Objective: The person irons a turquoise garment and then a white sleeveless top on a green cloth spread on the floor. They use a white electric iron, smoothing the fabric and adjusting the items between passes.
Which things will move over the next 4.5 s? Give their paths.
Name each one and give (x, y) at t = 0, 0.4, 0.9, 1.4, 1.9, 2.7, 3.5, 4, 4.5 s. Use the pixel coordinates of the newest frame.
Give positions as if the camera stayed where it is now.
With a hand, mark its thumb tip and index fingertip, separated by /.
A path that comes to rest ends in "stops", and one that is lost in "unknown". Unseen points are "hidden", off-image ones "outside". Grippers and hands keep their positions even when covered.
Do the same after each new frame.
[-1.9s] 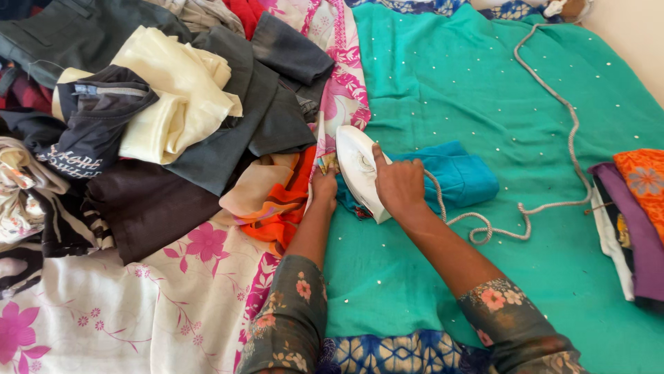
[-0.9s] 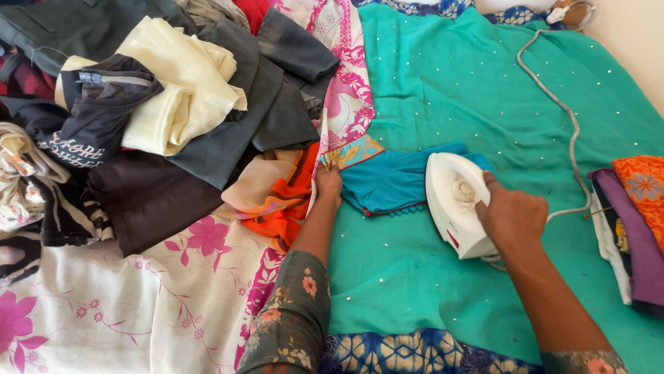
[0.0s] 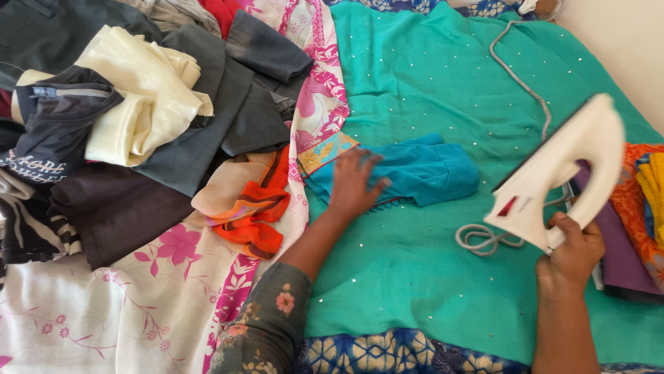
white electric iron: (560, 177) (599, 180) (578, 182) (511, 185) (456, 179) (455, 166) (455, 159) (431, 175) (437, 177)
left hand: (388, 182)/(379, 156) (415, 179)/(406, 179) (435, 142)/(423, 136) (410, 175)/(400, 145) (417, 195)/(393, 148) unknown
right hand: (556, 214)/(567, 204) (558, 233)/(584, 226) (522, 240)/(552, 224) (503, 236)/(532, 206) (480, 182)/(447, 145) (479, 169)/(468, 132) (476, 160)/(471, 124) (453, 181)/(433, 143) (463, 183)/(438, 144)

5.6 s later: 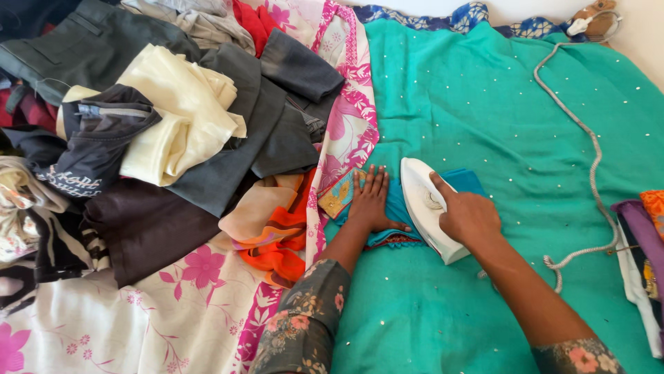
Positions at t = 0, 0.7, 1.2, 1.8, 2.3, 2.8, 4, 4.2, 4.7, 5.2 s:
white electric iron: (431, 208) (578, 167) (562, 173) (549, 167) (548, 165) (553, 166) (553, 166) (553, 166) (553, 166) (556, 159)
turquoise blouse with gold trim: (399, 207) (399, 207) (399, 207) (399, 207) (399, 207) (399, 207) (444, 209) (450, 210) (455, 212) (447, 212)
right hand: (454, 215)/(433, 173) (542, 193)/(595, 188) (517, 208)/(542, 209) (516, 207)/(539, 207) (513, 209)/(550, 204) (506, 197)/(533, 177) (427, 219)/(427, 206) (430, 224)/(434, 205) (421, 238)/(410, 216) (529, 189)/(548, 184)

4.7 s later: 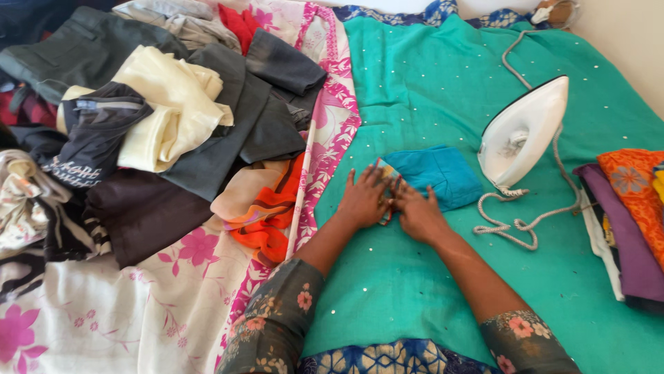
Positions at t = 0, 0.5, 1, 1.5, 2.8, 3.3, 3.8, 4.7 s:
white electric iron: (521, 135) (523, 127) (466, 130) (410, 184) (429, 169) (389, 200) (388, 196) (379, 212)
turquoise blouse with gold trim: (427, 179) (420, 179) (410, 182) (410, 182) (400, 190) (415, 177) (419, 176) (415, 179)
left hand: (393, 205)/(387, 171) (398, 196)/(395, 180) (384, 210)/(368, 159) (373, 211)/(362, 170) (368, 212)/(381, 211) (345, 162)/(342, 158) (350, 186)/(349, 179) (339, 213)/(336, 202)
right hand: (405, 212)/(393, 193) (502, 158)/(519, 152) (487, 159)/(476, 147) (423, 182)/(414, 158) (437, 160)/(443, 136) (396, 188)/(395, 163) (409, 205)/(407, 166) (394, 213)/(393, 171)

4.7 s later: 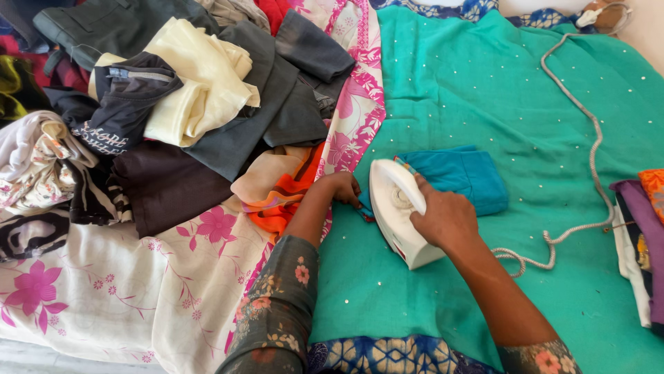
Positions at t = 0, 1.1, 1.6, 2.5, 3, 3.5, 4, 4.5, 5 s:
white electric iron: (403, 211) (405, 207) (409, 210) (429, 189) (555, 143) (545, 149) (546, 153) (513, 157) (463, 197)
turquoise blouse with gold trim: (441, 182) (441, 180) (438, 185) (416, 189) (431, 186) (419, 186) (437, 189) (427, 190) (413, 188)
left hand: (357, 208)/(356, 197) (350, 204)/(343, 203) (350, 204)/(345, 204) (352, 196)/(346, 203) (366, 203)/(352, 195) (357, 187)/(353, 186) (450, 155)/(438, 166) (436, 160)/(429, 161) (423, 205)/(415, 170)
right hand: (417, 213)/(420, 172) (425, 207)/(419, 169) (429, 217)/(432, 178) (448, 198)/(458, 159) (557, 183)/(599, 167) (552, 181)/(595, 164) (552, 183)/(592, 164) (524, 186)/(554, 161) (480, 206)/(484, 167)

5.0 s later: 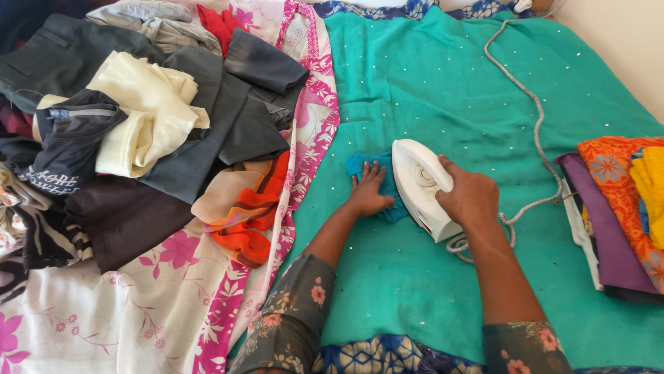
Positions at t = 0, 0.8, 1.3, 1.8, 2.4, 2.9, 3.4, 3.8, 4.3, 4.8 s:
white electric iron: (425, 187) (418, 188) (422, 185) (419, 170) (391, 176) (387, 176) (394, 177) (408, 164) (426, 164) (426, 168)
left hand: (393, 200)/(381, 166) (391, 211)/(358, 158) (392, 212)/(361, 160) (381, 216)/(364, 159) (378, 212)/(357, 153) (356, 185)/(345, 146) (360, 174)/(347, 148) (354, 180)/(357, 152) stops
right hand: (443, 194)/(441, 156) (442, 191)/(440, 155) (442, 191)/(447, 153) (438, 179)/(444, 141) (413, 179)/(404, 144) (410, 183)/(400, 146) (419, 185)/(413, 147) (429, 174)/(435, 138) (445, 172)/(455, 137) (447, 176)/(454, 140)

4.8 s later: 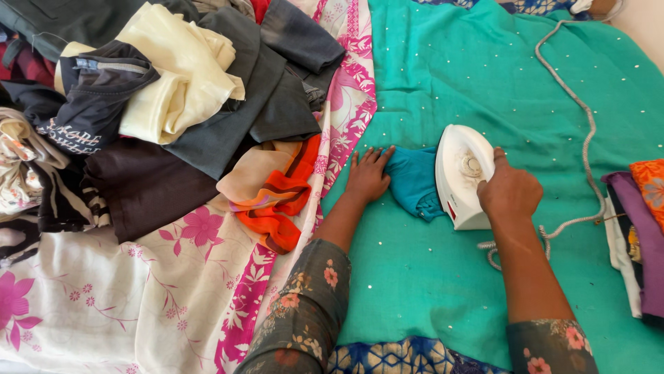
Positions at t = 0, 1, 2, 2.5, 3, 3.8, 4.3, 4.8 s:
white electric iron: (465, 175) (440, 193) (465, 195) (482, 173) (422, 192) (412, 184) (420, 182) (438, 179)
left hand: (384, 176)/(391, 146) (383, 171)/(387, 142) (385, 168)/(385, 146) (381, 158)/(375, 139) (345, 139)/(346, 129) (362, 141)/(365, 135) (376, 148)/(370, 139) (379, 169)/(380, 148)
right hand: (487, 185)/(500, 149) (466, 202)/(461, 163) (488, 203)/(496, 162) (506, 188)/(516, 148) (448, 199)/(440, 161) (438, 192)/(435, 155) (448, 188)/(446, 153) (471, 184)/(467, 152)

